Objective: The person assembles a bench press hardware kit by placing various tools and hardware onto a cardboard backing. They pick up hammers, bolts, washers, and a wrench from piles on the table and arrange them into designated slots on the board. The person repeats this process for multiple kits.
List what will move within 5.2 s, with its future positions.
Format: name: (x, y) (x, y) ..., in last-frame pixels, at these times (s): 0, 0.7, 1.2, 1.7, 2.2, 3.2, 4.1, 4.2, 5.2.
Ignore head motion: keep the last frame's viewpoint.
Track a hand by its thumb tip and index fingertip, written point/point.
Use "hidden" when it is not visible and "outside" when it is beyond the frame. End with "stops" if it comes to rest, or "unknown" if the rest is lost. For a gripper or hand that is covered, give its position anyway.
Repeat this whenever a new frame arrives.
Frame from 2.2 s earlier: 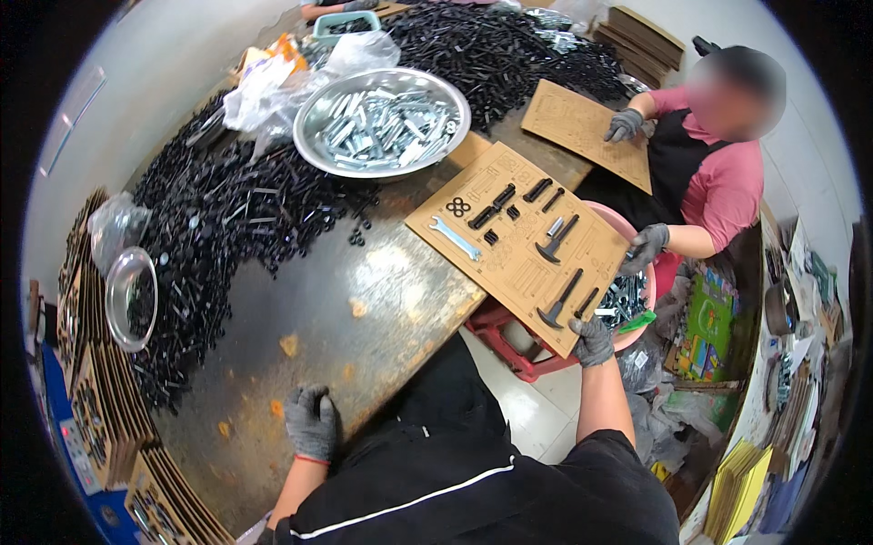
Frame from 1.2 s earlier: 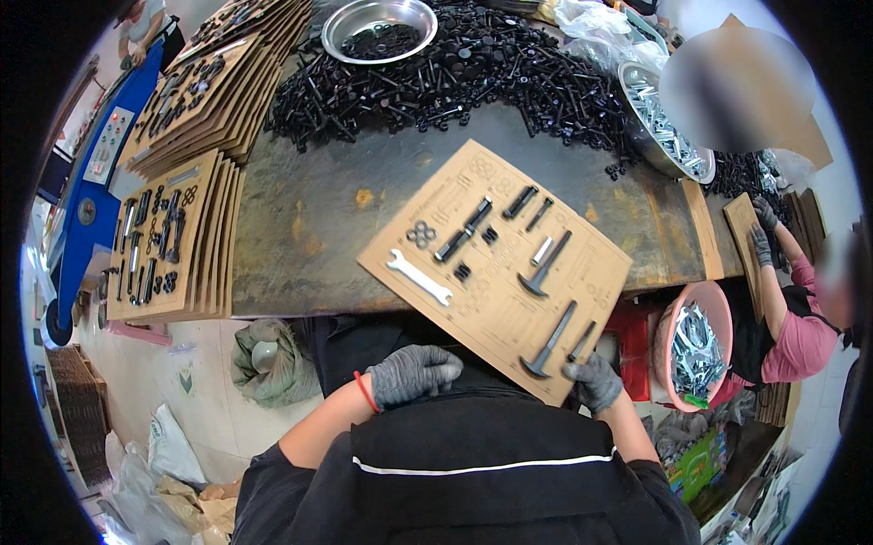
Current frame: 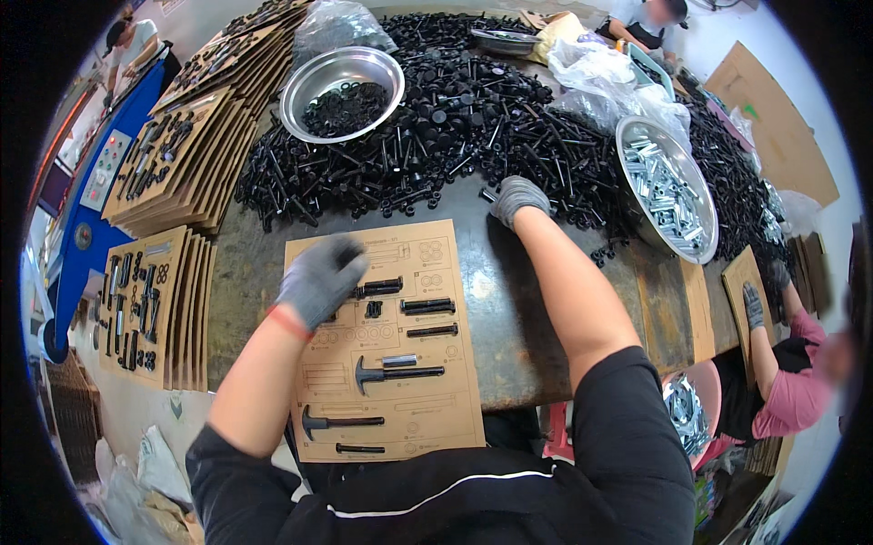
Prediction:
left hand: (362, 260)/(356, 252) (250, 315)/(246, 307) (247, 319)/(242, 312) (254, 321)/(250, 316) (264, 310)/(258, 305) (280, 542)/(276, 541) (259, 427)/(274, 434) (258, 427)/(271, 433) (256, 439)/(261, 438)
right hand: (500, 204)/(505, 198) (487, 387)/(486, 377) (487, 367)/(485, 357) (655, 200)/(660, 199) (565, 200)/(563, 187) (244, 449)/(236, 431) (261, 401)/(265, 386) (262, 401)/(268, 386) (274, 404)/(271, 390)

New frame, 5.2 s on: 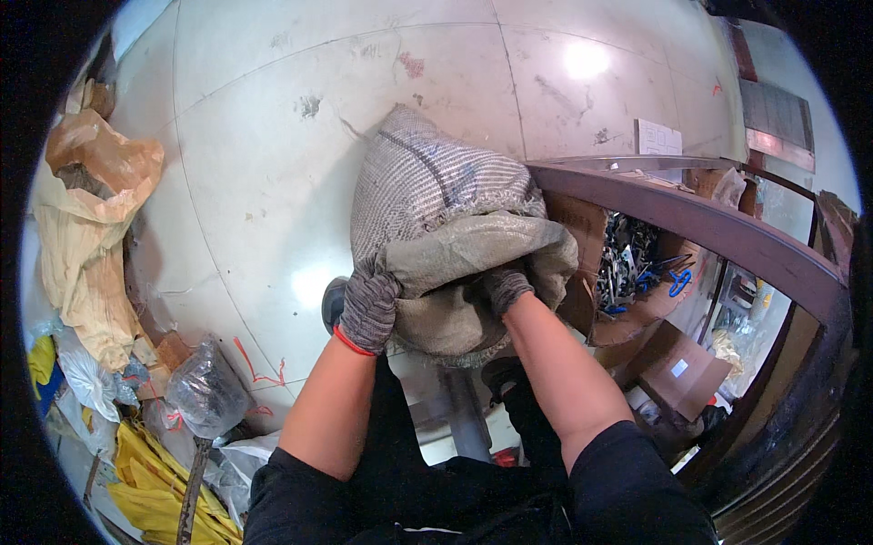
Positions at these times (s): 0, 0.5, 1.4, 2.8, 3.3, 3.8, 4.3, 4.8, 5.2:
left hand: (395, 272)/(386, 257) (362, 272)/(369, 254) (431, 454)/(385, 366) outside/(614, 544) outside (440, 416)/(389, 377) (419, 302)/(367, 281) (417, 337)/(410, 315) (412, 341)/(403, 317)
right hand: (457, 246)/(472, 220) (440, 228)/(442, 206) (529, 348)/(518, 293) (679, 501)/(681, 496) (721, 500)/(735, 499) outside/(640, 510) (482, 231)/(499, 223) (458, 260)/(463, 241) (425, 220)/(418, 213)

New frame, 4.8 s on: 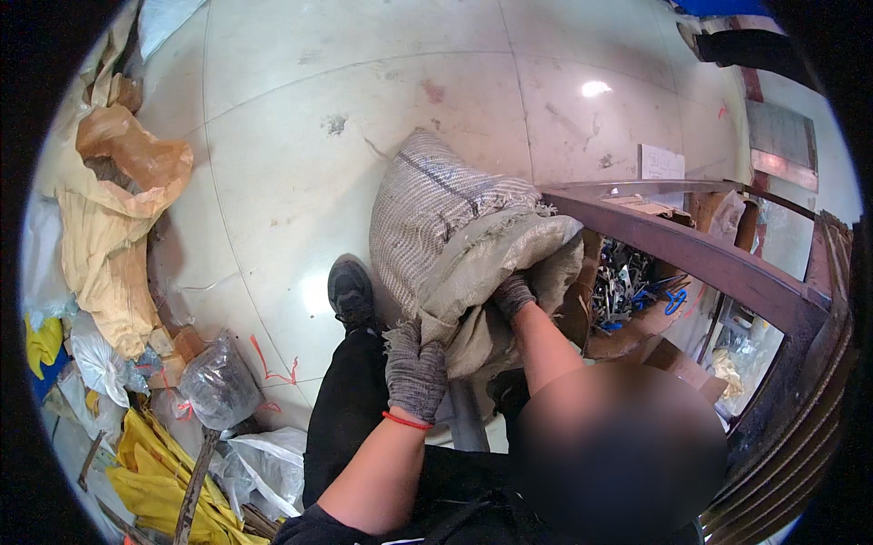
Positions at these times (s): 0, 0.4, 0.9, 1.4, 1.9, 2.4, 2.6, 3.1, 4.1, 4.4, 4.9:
left hand: (433, 338)/(427, 319) (429, 342)/(422, 320) (445, 330)/(409, 301) (426, 383)/(363, 333) outside outside outside outside (508, 249)/(504, 245) (515, 240)/(511, 234) (590, 414)/(588, 400)
right hand: (472, 273)/(479, 256) (446, 234)/(439, 226) (507, 250)/(483, 242) (569, 370)/(552, 352) outside (666, 540)/(674, 527) (685, 519)/(687, 516) outside outside outside outside

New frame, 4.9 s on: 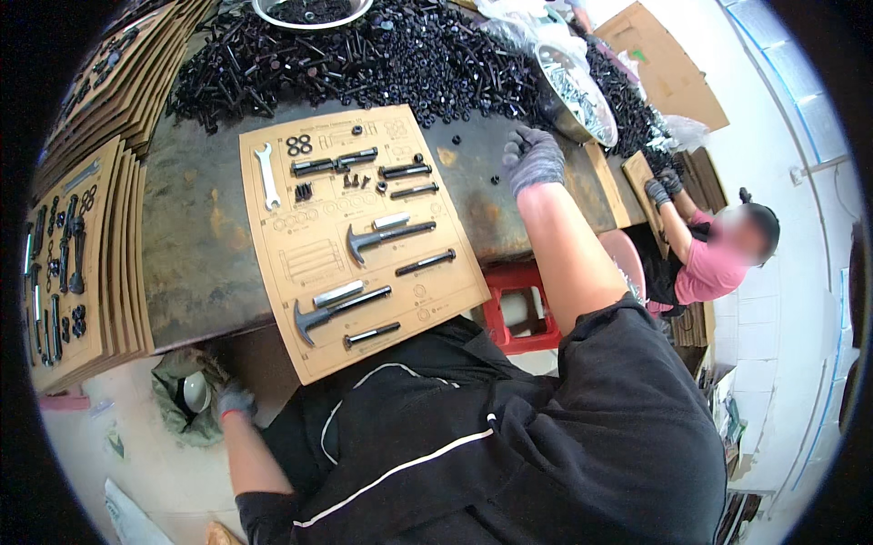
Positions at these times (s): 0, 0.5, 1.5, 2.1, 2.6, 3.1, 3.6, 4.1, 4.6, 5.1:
left hand: (211, 352)/(213, 346) (343, 318)/(342, 313) (274, 387)/(267, 382) (333, 202)/(323, 198) (323, 210)/(313, 205) (337, 199)/(327, 184) (356, 194)/(347, 183) (356, 196)/(347, 179) (248, 186)/(239, 180) (254, 189)/(247, 187)
right hand: (529, 132)/(517, 131) (513, 229)/(514, 212) (501, 245)/(498, 227) (364, 173)/(364, 171) (350, 177)/(362, 178) (361, 176)/(365, 172) (375, 182)/(372, 182) (368, 181)/(367, 179) (332, 21)/(332, 12) (326, 19)/(327, 12)

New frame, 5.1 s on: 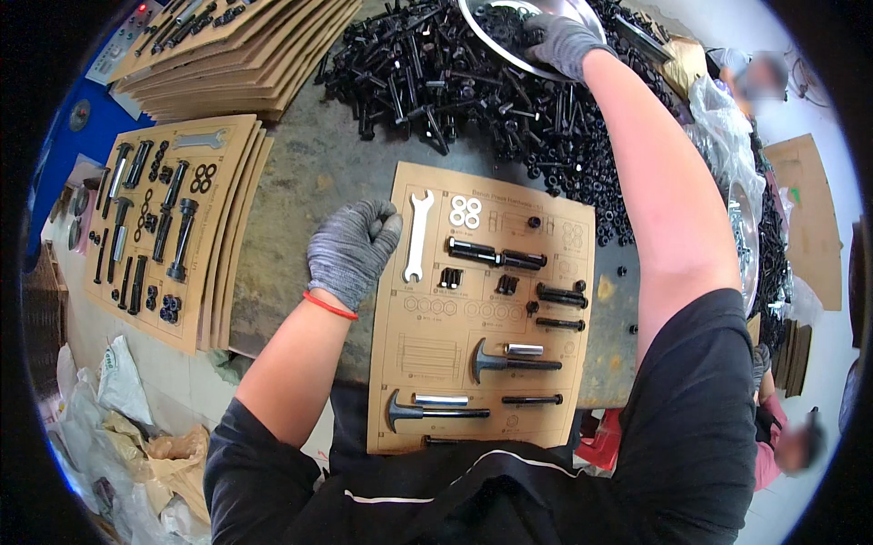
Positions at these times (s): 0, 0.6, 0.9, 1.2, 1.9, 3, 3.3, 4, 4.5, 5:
left hand: (398, 223)/(391, 215) (393, 225)/(387, 212) (446, 320)/(458, 301) (457, 338)/(475, 320) (456, 342)/(469, 312) (453, 330)/(463, 307) (450, 325)/(466, 303) (563, 300)/(580, 274) (621, 254)/(613, 227) (596, 267)/(574, 251)
right hand: (543, 45)/(545, 36) (530, 151)/(527, 143) (491, 319)/(487, 311) (518, 328)/(511, 305) (498, 353)/(501, 318) (516, 352)/(522, 318) (543, 317)/(543, 295) (623, 317)/(640, 299) (636, 260)/(648, 244) (642, 260)/(648, 250)

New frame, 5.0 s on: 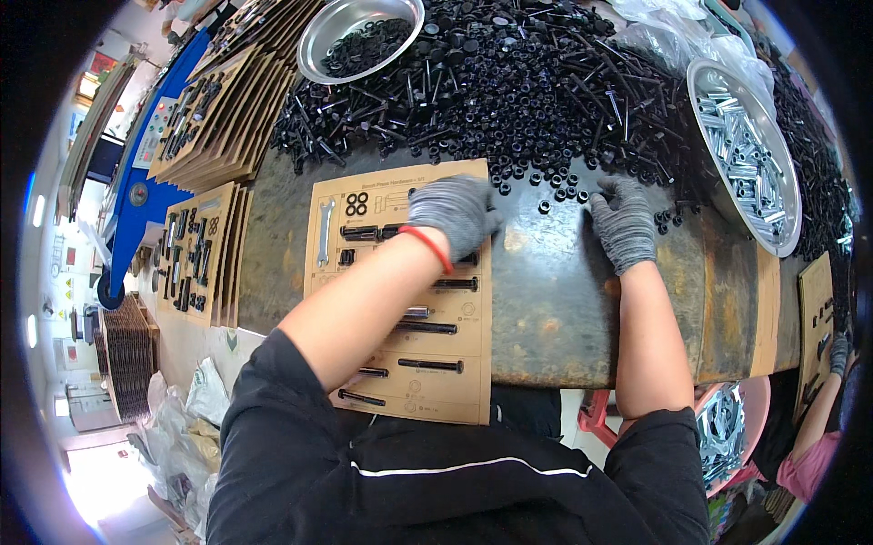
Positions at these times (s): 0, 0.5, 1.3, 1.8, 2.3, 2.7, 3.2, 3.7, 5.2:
left hand: (501, 219)/(478, 210) (410, 193)/(394, 178) (555, 221)/(547, 208) (531, 211)/(527, 195) (539, 229)/(529, 202) (459, 191)/(448, 169) (449, 203)/(448, 178) (516, 228)/(513, 200) (535, 255)/(538, 245)
right hand: (595, 198)/(602, 184) (572, 218)/(581, 200) (591, 219)/(594, 205) (591, 209)/(599, 207) (589, 194)/(598, 193) (577, 231)/(588, 211) (471, 208)/(478, 196) (575, 206)/(577, 188) (567, 235)/(564, 218)

